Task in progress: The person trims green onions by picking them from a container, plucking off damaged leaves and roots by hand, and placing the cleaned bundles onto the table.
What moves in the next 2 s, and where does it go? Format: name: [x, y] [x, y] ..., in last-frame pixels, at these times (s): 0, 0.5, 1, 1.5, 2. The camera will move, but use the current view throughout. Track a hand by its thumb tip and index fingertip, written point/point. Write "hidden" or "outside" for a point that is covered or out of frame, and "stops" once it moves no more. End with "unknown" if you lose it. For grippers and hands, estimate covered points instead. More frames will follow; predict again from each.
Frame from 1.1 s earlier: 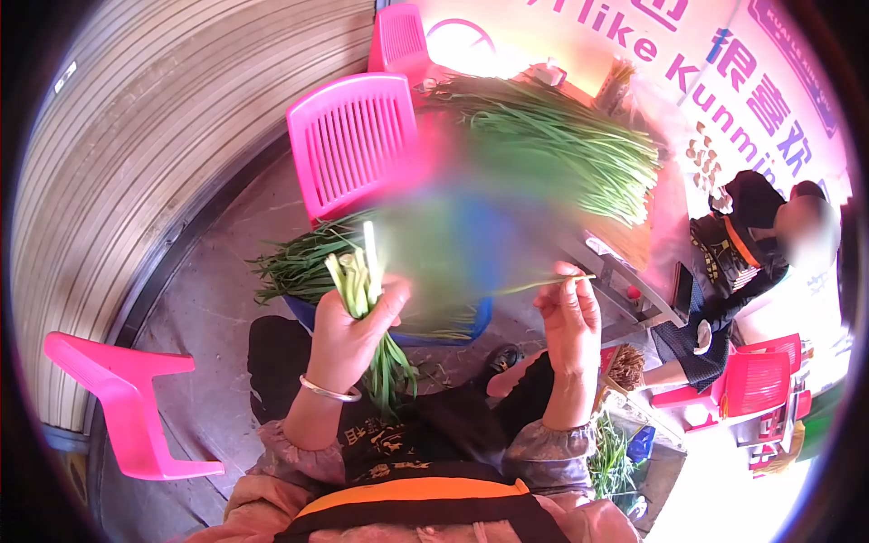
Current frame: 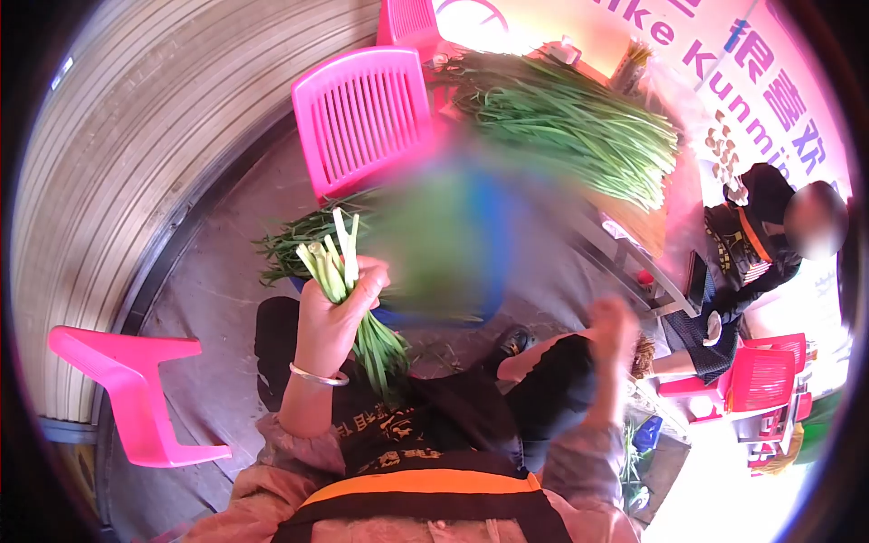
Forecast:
bunch of green onions: [350, 301] [363, 316] [433, 336] [428, 323] [400, 317]
left hand: [379, 273]/[380, 268] [393, 293]/[394, 284] [474, 340]/[479, 316] [458, 318]/[449, 299] [438, 313]/[434, 302]
right hand: [599, 308]/[594, 304] [500, 273]/[505, 275] [510, 297]/[503, 289] [487, 314]/[493, 306] [527, 274]/[515, 287]

